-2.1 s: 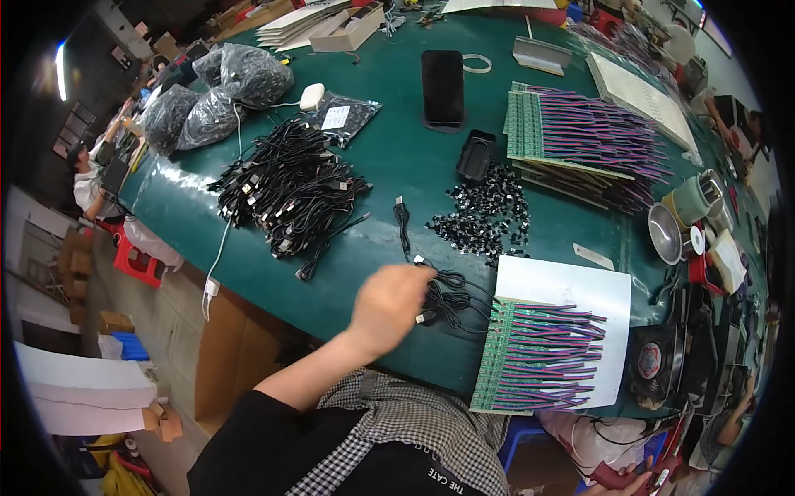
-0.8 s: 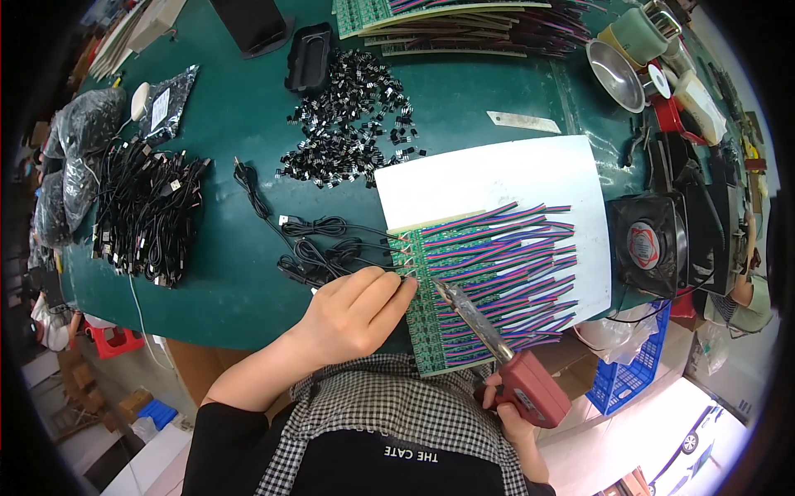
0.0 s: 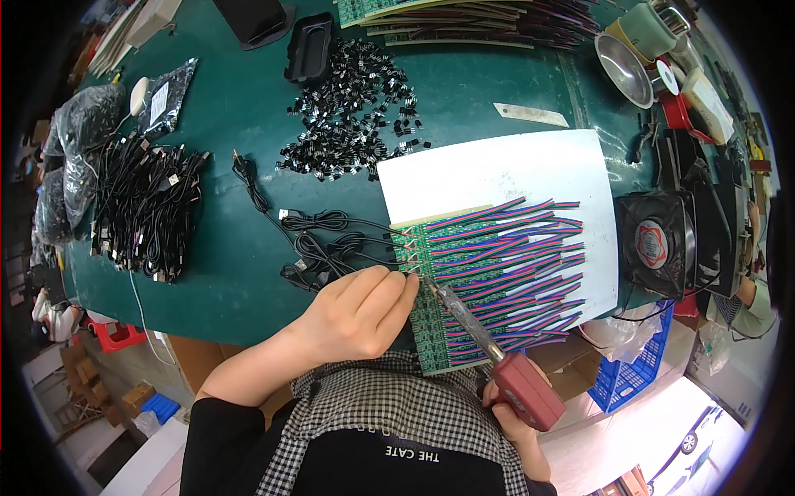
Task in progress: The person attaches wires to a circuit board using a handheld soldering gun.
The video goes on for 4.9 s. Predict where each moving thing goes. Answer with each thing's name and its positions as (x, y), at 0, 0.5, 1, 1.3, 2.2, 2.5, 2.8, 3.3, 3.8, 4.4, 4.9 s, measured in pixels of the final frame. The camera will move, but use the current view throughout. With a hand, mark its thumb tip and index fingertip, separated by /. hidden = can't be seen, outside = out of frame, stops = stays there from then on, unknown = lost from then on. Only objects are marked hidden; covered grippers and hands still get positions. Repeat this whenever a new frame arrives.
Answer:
red soldering gun: (517, 378) (521, 379) (517, 378) (516, 377) (517, 380) (512, 382) (520, 383) (554, 363) (555, 366) (553, 375) (554, 379)
black USB cable: hidden hidden hidden hidden hidden hidden hidden hidden hidden (241, 249) (263, 227)
left hand: (392, 296)/(406, 276) (391, 296)/(406, 274) (390, 295)/(406, 276) (390, 294)/(406, 277) (395, 298)/(407, 284) (397, 299)/(407, 285) (394, 299)/(412, 282) (381, 279)/(387, 260) (194, 215)/(163, 185) (206, 228)/(208, 209) (266, 188)/(262, 181)
right hand: (479, 409)/(501, 363) (478, 406)/(495, 367) (480, 406)/(504, 361) (478, 403)/(493, 365) (476, 410)/(498, 366) (474, 413)/(499, 362) (481, 413)/(506, 364) (517, 386)/(511, 348) (516, 387)/(517, 347) (520, 403)/(537, 367) (531, 407)/(540, 362)

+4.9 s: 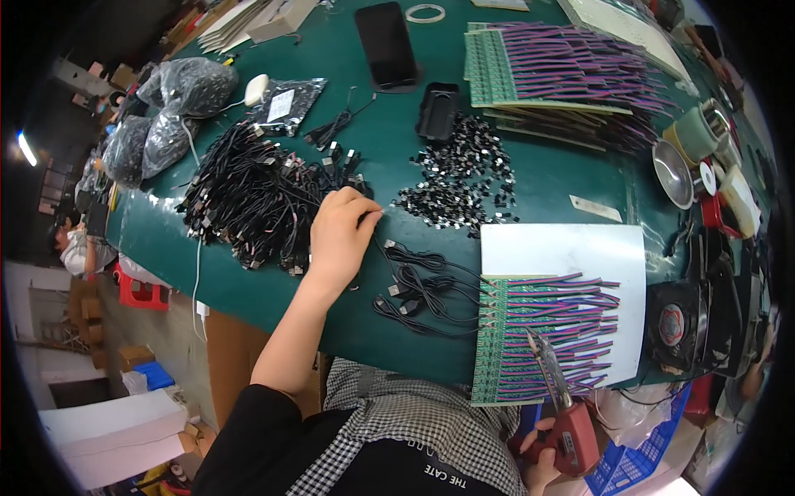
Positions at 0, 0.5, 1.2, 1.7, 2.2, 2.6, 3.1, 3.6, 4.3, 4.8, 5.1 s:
red soldering gun: (571, 430) (571, 416) (570, 410) (551, 430) (541, 431) (550, 433) (553, 434) (549, 435) (542, 438) (568, 435) (568, 432)
black USB cable: (360, 248) hidden hidden (393, 337) (392, 338) (392, 338) (390, 339) hidden hidden (394, 331) (403, 333)
left hand: (373, 216)/(370, 209) (495, 391)/(490, 389) (487, 387)/(486, 382) (475, 333)/(475, 327) (475, 333)/(476, 327) (476, 333)/(476, 328) (477, 333)/(477, 327) (475, 340)/(475, 331) (476, 339)/(478, 331) (472, 337)/(475, 329) (343, 274)/(357, 267)
right hand: (548, 451)/(561, 417) (509, 435)/(532, 406) (506, 420)/(547, 383) (512, 448)/(530, 414) (501, 450)/(519, 420) (506, 451)/(524, 421) (515, 453)/(530, 417) (512, 456)/(525, 421) (501, 458)/(518, 430) (539, 455)/(550, 421) (542, 452)/(554, 420)

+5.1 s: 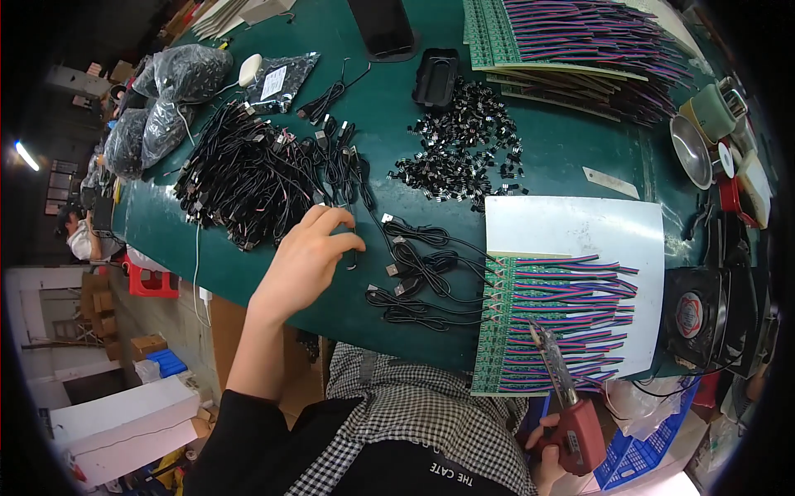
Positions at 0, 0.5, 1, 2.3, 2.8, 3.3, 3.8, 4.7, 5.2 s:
red soldering gun: (576, 428) (592, 424) (569, 400) (580, 420) (544, 433) (541, 430) (553, 432) (566, 431) (570, 430)
black USB cable: (347, 184) (375, 256) (452, 356) hidden hidden hidden hidden hidden hidden
left hand: (341, 253)/(356, 246) (437, 310)/(440, 300) (509, 406)/(514, 395) (482, 335)/(481, 331) (479, 323)/(480, 318) (481, 322)/(481, 317) (479, 323)/(481, 317) (455, 324)/(460, 305) (481, 327)/(489, 322)
right hand: (549, 448)/(563, 413) (535, 437)/(558, 409) (501, 404)/(560, 366) (521, 436)/(563, 395) (504, 449)/(537, 412) (500, 450)/(534, 409) (507, 451)/(536, 410) (523, 454)/(550, 409) (540, 454)/(548, 414)

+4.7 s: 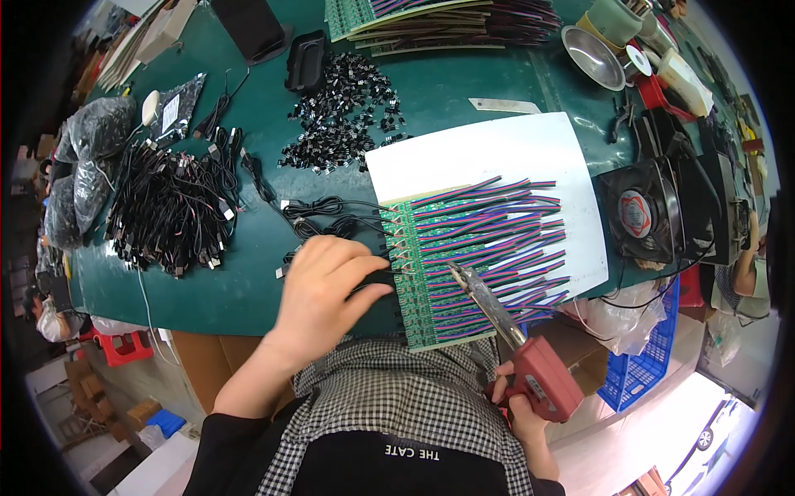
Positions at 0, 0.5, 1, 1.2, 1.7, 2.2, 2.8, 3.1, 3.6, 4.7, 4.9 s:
red soldering gun: (539, 367) (541, 365) (541, 365) (541, 364) (525, 375) (521, 377) (557, 364) (556, 362) (557, 365) (546, 371) (539, 374)
black USB cable: (258, 179) (258, 179) (258, 179) (258, 179) (258, 179) (258, 179) (258, 179) (256, 170) (327, 213) (334, 207) (333, 206)
left hand: (376, 286)/(373, 266) (405, 283)/(409, 275) (400, 289)/(402, 284) (404, 289)/(402, 283) (403, 287)/(401, 279) (399, 288)/(402, 279) (356, 254)/(366, 242) (281, 229)/(280, 220) (292, 226)/(294, 215) (390, 310)/(405, 290) (390, 312)/(406, 290)
right hand: (499, 401)/(515, 349) (514, 397)/(514, 354) (508, 403)/(515, 355) (508, 405)/(514, 356) (485, 411)/(501, 359) (482, 411)/(501, 360) (536, 395)/(538, 354) (535, 394)/(541, 347) (534, 400)/(534, 352) (521, 412)/(518, 361) (514, 411)/(512, 361)

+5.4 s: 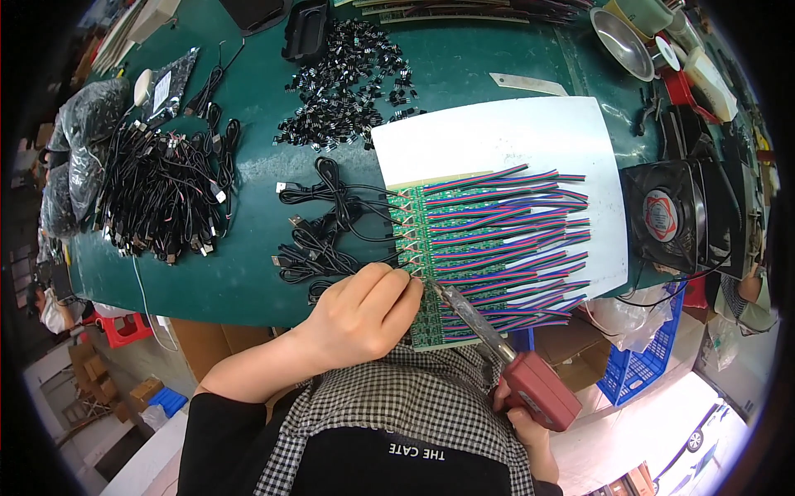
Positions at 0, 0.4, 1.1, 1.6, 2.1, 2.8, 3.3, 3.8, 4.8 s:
red soldering gun: (530, 379) (527, 380) (535, 382) (532, 383) (545, 381) (569, 369) (562, 374) (556, 377) (529, 384)
black USB cable: hidden hidden hidden hidden hidden (224, 212) (289, 239) (300, 268) (316, 275)
left hand: (397, 295)/(410, 280) (397, 296)/(408, 280) (393, 303)/(409, 285) (405, 294)/(411, 287) (407, 295)/(407, 290) (208, 186)/(212, 175) (379, 282)/(380, 272) (391, 293)/(397, 280) (401, 310)/(414, 296)
right hand: (491, 414)/(510, 361) (487, 414)/(509, 362) (502, 417)/(508, 363) (495, 421)/(504, 368) (514, 417)/(512, 368) (533, 407)/(526, 357) (539, 412)/(530, 360) (534, 419)/(527, 365) (491, 418)/(512, 363)

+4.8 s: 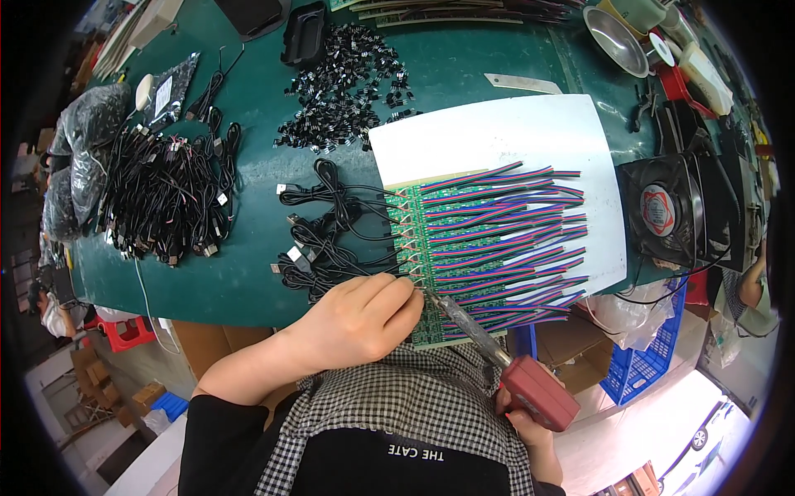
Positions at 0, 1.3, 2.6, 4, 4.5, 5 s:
red soldering gun: (530, 383) (540, 381) (564, 381) (550, 385) (535, 387) (534, 388)
right hand: (493, 418)/(513, 362) (512, 419)/(513, 366) (535, 418)/(525, 373) (526, 424)/(524, 365) (507, 424)/(513, 367) (501, 425)/(514, 367)

